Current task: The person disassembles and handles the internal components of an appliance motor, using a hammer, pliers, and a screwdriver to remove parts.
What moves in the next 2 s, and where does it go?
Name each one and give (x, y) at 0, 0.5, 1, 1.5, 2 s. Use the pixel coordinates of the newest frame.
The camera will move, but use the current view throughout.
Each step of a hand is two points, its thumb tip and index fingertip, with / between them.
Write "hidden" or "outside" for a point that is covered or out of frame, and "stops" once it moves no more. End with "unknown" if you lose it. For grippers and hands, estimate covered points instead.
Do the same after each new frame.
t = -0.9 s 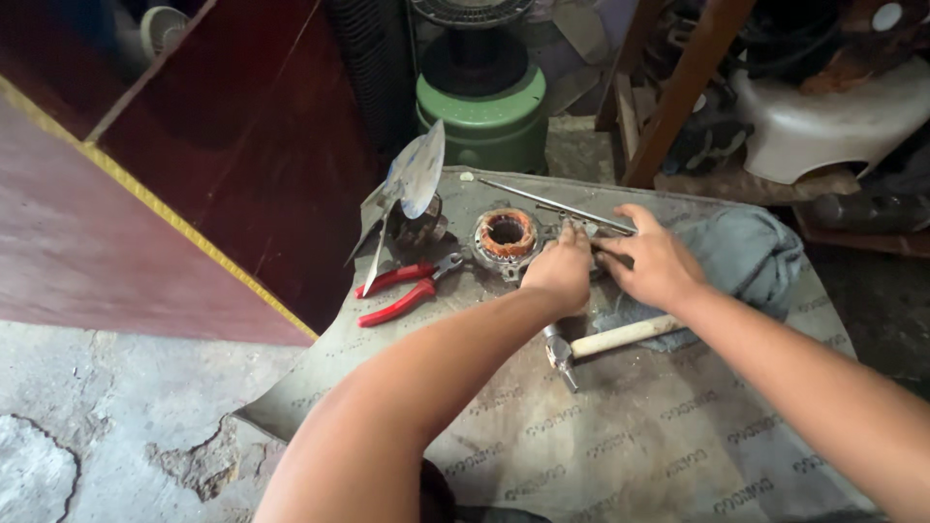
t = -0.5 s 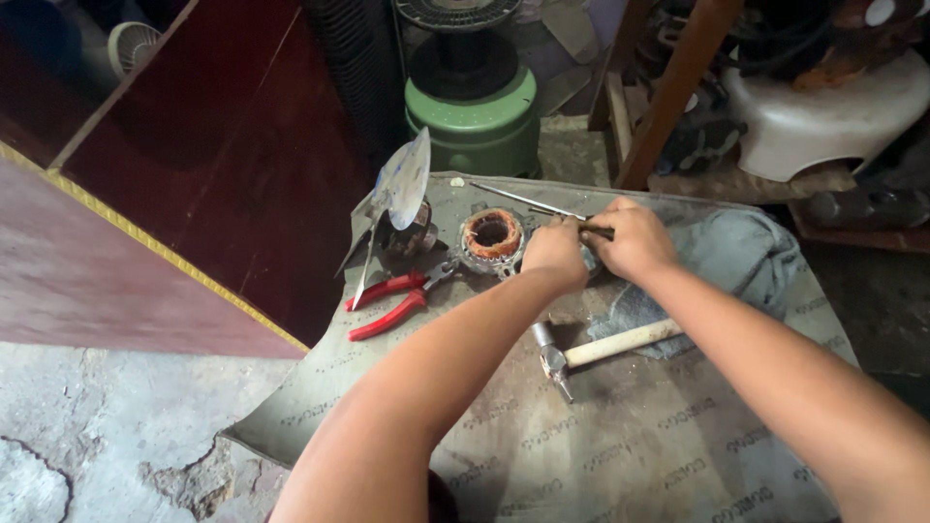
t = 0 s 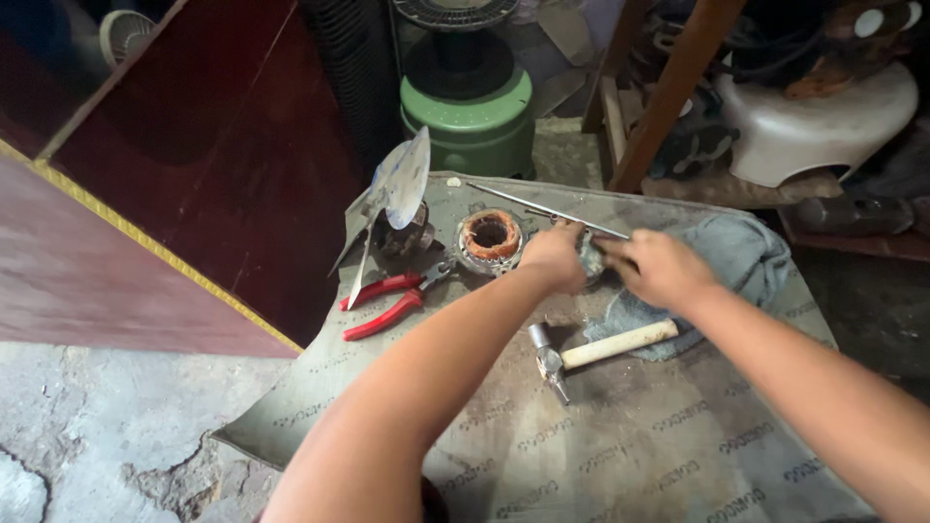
left hand: (571, 278)/(577, 223) (579, 289)/(567, 228) (582, 296)/(567, 230) (574, 275)/(570, 202) (556, 288)/(568, 235)
right hand: (612, 265)/(593, 248) (605, 270)/(588, 255) (608, 270)/(596, 255) (604, 255)/(594, 237) (593, 269)/(584, 250)

